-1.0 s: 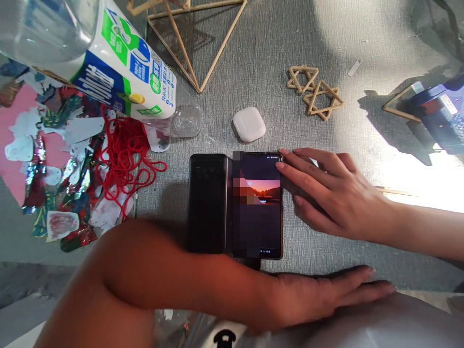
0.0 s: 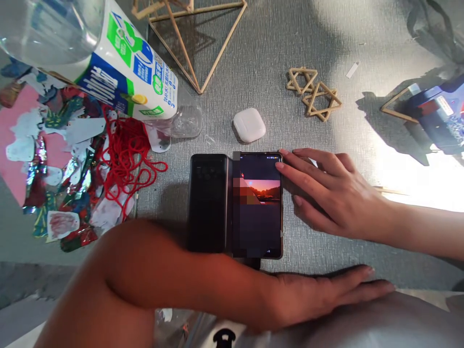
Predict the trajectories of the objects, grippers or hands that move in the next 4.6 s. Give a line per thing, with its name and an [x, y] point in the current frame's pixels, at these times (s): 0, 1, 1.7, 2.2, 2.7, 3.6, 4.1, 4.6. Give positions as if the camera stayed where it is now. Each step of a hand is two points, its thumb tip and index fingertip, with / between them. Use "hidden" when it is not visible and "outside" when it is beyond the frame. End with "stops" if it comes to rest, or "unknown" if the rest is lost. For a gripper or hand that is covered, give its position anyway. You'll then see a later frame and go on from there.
left hand: [336, 287]/[364, 258] [329, 308]/outside [338, 304]/[344, 268] [338, 331]/[389, 291] [328, 290]/[356, 256] [287, 247]/[288, 222] [341, 304]/[386, 292] [340, 315]/[383, 287]

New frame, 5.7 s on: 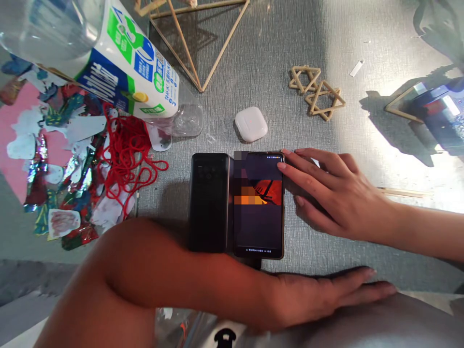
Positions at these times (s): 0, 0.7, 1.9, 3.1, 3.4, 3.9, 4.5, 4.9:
left hand: [286, 246]/[289, 221] [343, 322]/[395, 295] [317, 298]/[364, 294] [319, 290]/[361, 281] [317, 297]/[362, 292] [316, 296]/[363, 293] [323, 290]/[367, 273] [319, 294]/[364, 289]

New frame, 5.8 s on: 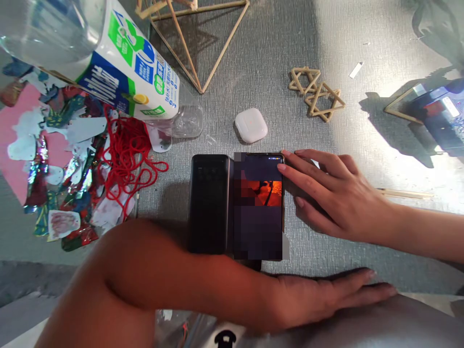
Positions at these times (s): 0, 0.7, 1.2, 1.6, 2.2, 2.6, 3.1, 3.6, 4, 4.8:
left hand: [320, 300]/[365, 295] [321, 297]/[368, 284] [320, 298]/[364, 296] [323, 293]/[364, 276] [318, 298]/[362, 294] [325, 296]/[366, 275] [336, 328]/[393, 297] [327, 335]/[386, 296] [331, 332]/[386, 293] [333, 328]/[382, 294]

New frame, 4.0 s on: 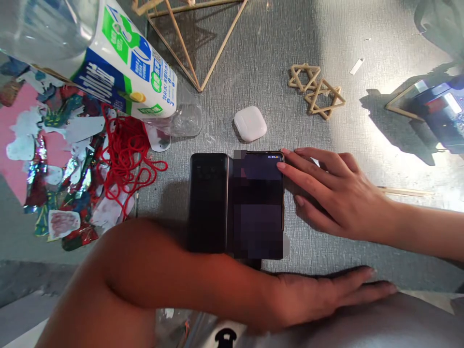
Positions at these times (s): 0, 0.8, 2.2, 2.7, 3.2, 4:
right hand: [299, 198]/[277, 165] [299, 198]/[277, 164] [290, 177]/[272, 167] [293, 181]/[275, 167] stops

